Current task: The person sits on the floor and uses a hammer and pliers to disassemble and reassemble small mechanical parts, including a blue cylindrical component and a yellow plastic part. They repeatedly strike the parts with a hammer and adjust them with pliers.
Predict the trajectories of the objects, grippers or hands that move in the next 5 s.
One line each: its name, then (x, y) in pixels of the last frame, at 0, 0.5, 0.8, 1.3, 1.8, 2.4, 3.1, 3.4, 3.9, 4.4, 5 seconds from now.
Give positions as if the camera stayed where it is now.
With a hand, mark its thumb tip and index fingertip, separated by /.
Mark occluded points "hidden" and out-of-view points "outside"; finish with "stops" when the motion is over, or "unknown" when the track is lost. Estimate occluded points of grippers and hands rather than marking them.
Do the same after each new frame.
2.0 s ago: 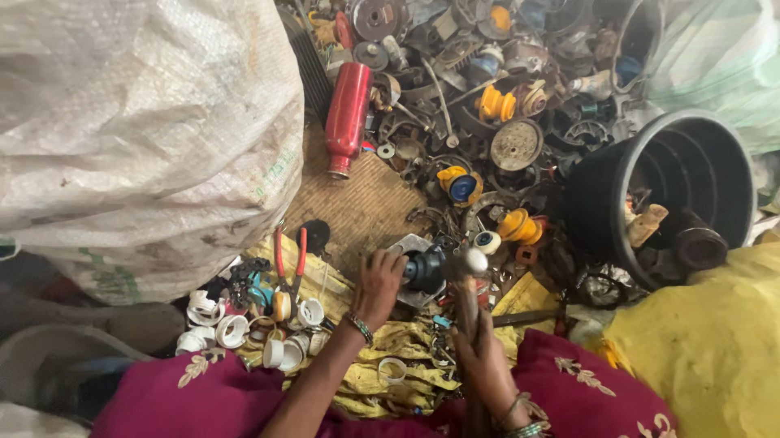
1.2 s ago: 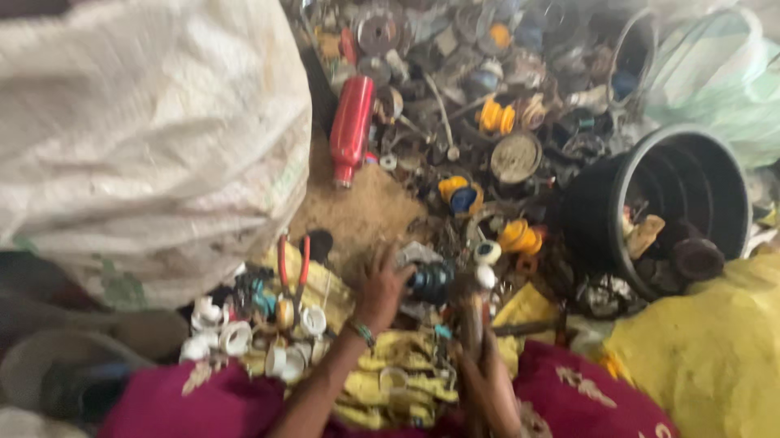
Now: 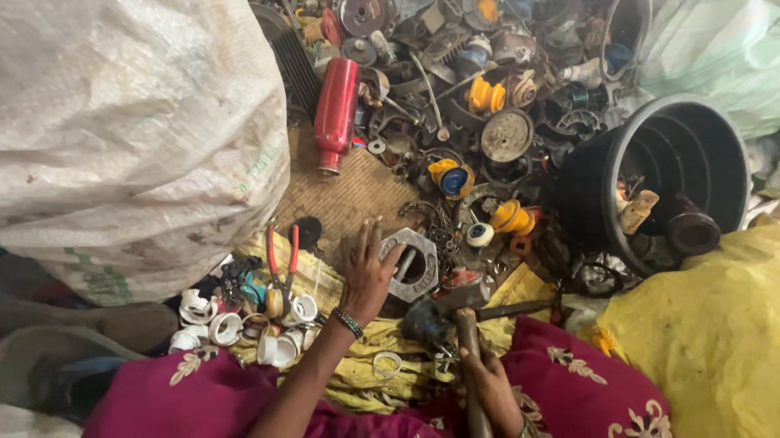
wooden-handled hammer: (469, 341) (483, 369) (468, 368) (461, 359) (434, 392) stops
blue cylindrical gas regulator: (424, 322) (424, 322) (428, 314) (407, 306) (435, 302) (424, 265) (401, 259) (395, 261) (404, 260) stops
left hand: (392, 266)/(402, 244) (420, 337)/(440, 302) (414, 314)/(436, 300) (405, 295)/(395, 275) (411, 291)/(418, 286) (398, 302)/(396, 251) (375, 287)/(379, 256) (370, 289)/(380, 258) (395, 293)/(410, 270) (428, 305)/(438, 296) (247, 307)/(247, 307)
right hand: (463, 349)/(461, 343) (473, 331)/(456, 341) (459, 333)/(448, 341) (454, 328)/(440, 343) (442, 321)/(448, 289) (430, 275)/(429, 259) (419, 271)/(394, 261) (413, 275)/(386, 270) (432, 273)/(415, 270) (443, 266)/(422, 277) (453, 260)/(434, 257)

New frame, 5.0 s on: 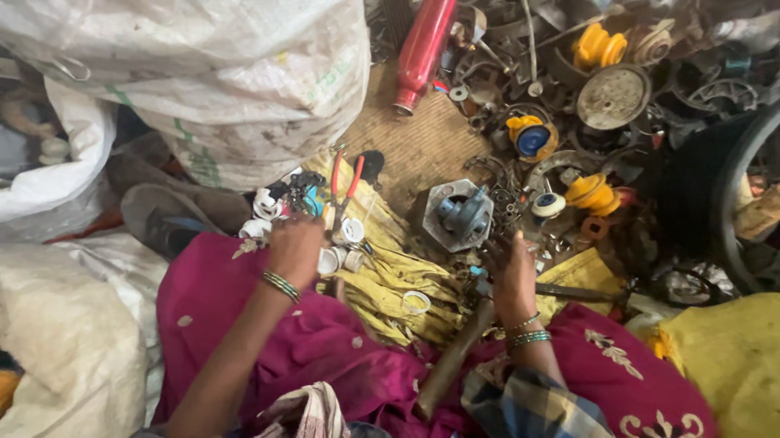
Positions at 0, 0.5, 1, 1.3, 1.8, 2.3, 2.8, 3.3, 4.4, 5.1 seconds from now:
red-handled pliers: (341, 192) (341, 192) (341, 192) (341, 192) (341, 192) (341, 192) (352, 177) (362, 182) (442, 255) (423, 257)
bunch of white plastic pipe fittings: (317, 241) (300, 239) (295, 239) (306, 241) (305, 231) (310, 239) (304, 231) stops
left hand: (317, 232)/(317, 233) (278, 225)/(282, 226) (273, 212)/(261, 195) (305, 238)/(298, 201) (344, 270)/(353, 238) (309, 211)/(319, 208) (366, 180)/(361, 178) (360, 190)/(357, 182) (428, 276)/(430, 271) (396, 262)/(394, 242)
right hand: (522, 236)/(503, 230) (531, 238)/(511, 228) (529, 239)/(510, 229) (523, 238)/(504, 228) (520, 237)/(501, 227) (516, 237)/(500, 228) (511, 238)/(494, 229) (514, 238)/(499, 229) (432, 288)/(428, 277) (425, 295)/(421, 289)

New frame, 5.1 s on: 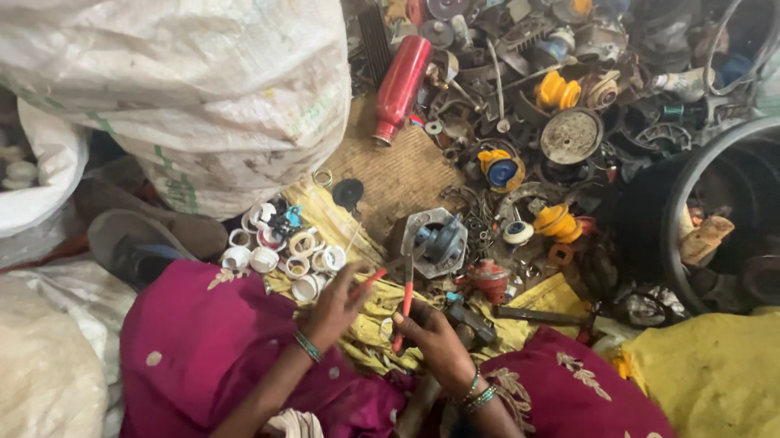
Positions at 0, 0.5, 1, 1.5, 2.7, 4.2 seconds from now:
wooden-handled hammer: (433, 380) (433, 380) (433, 380) (433, 380) (433, 380) (453, 367)
red-handled pliers: (396, 280) (395, 274) (371, 257) (394, 258) (391, 251) (400, 256)
left hand: (369, 285)/(367, 265) (392, 290)/(398, 298) (381, 255)/(376, 268) (390, 273)/(380, 270) (382, 266)/(376, 256) (385, 265)/(382, 261)
right hand: (398, 317)/(394, 312) (383, 332)/(381, 312) (453, 286)/(471, 263) (464, 276)/(481, 252) (465, 276)/(477, 249) (470, 358)/(466, 354)

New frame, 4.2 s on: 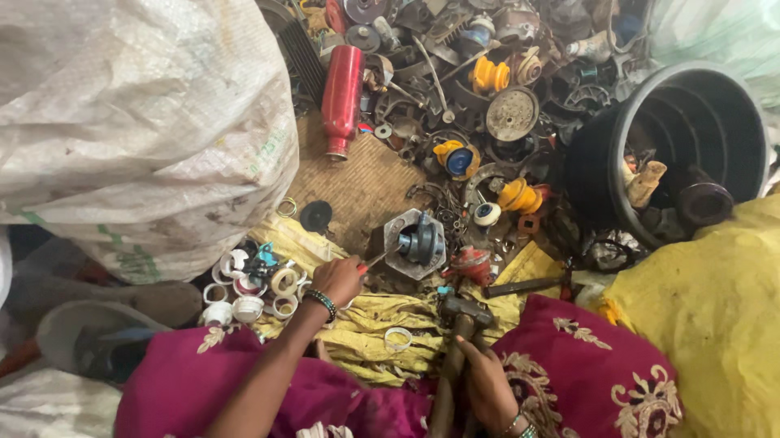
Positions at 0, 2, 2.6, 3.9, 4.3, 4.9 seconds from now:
wooden-handled hammer: (455, 359) (480, 287) (536, 313) (548, 219) (524, 206) (524, 206)
blue cylindrical gas regulator: (418, 241) (418, 241) (418, 241) (418, 241) (418, 241) (469, 319)
red-handled pliers: (372, 262) (372, 257) (361, 249) (330, 232) stops
left hand: (359, 274)/(355, 271) (368, 256)/(360, 262) (356, 257)/(347, 260) (398, 340)/(418, 323) (418, 361)/(444, 338) (440, 334)/(440, 299)
right hand: (462, 341)/(457, 338) (467, 300)/(479, 276) (526, 289)/(524, 286) (518, 255)/(508, 240) (528, 283)/(520, 269) (481, 285)/(479, 271)

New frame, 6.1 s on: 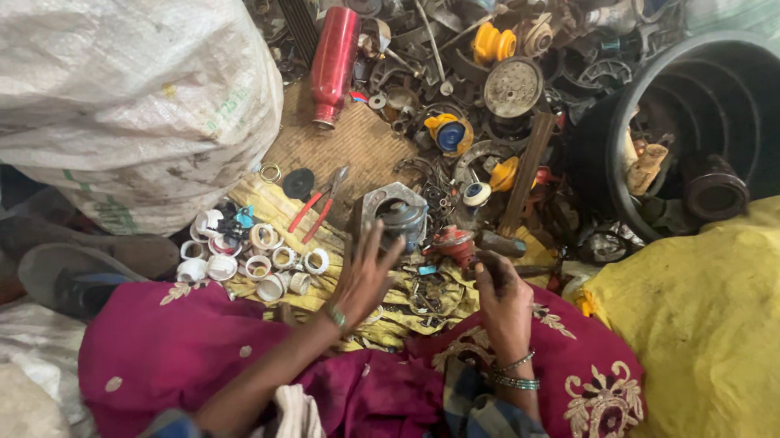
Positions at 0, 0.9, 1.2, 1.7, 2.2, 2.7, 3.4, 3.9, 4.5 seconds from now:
bunch of white plastic pipe fittings: (246, 258) (246, 258) (251, 255) (232, 252) (237, 250) (226, 246) stops
left hand: (394, 273)/(403, 236) (296, 259)/(293, 228) (323, 271)/(334, 255) (265, 232)/(273, 204) (298, 264)/(303, 255) (288, 267)/(293, 256) (307, 252)/(309, 251) (325, 252)/(326, 253) (330, 224)/(335, 210)
right hand: (479, 266)/(483, 252) (475, 266)/(478, 253) (476, 265)/(478, 253) (474, 265)/(477, 253) (473, 265)/(475, 253) (471, 265)/(474, 251) (467, 267)/(470, 253) (465, 270)/(470, 256) (460, 274)/(465, 260)

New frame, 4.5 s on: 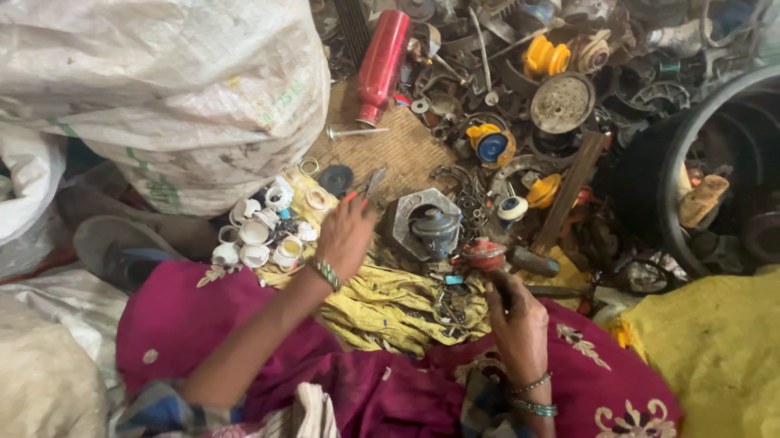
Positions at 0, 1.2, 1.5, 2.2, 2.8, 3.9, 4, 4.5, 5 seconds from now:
left hand: (361, 223)/(367, 210) (395, 350)/(400, 345) (392, 349)/(418, 344) (380, 347)/(410, 335) (409, 365)/(428, 328) (412, 401)/(429, 405) (409, 408)/(420, 413) (409, 338)/(413, 323) (386, 332)/(385, 322)

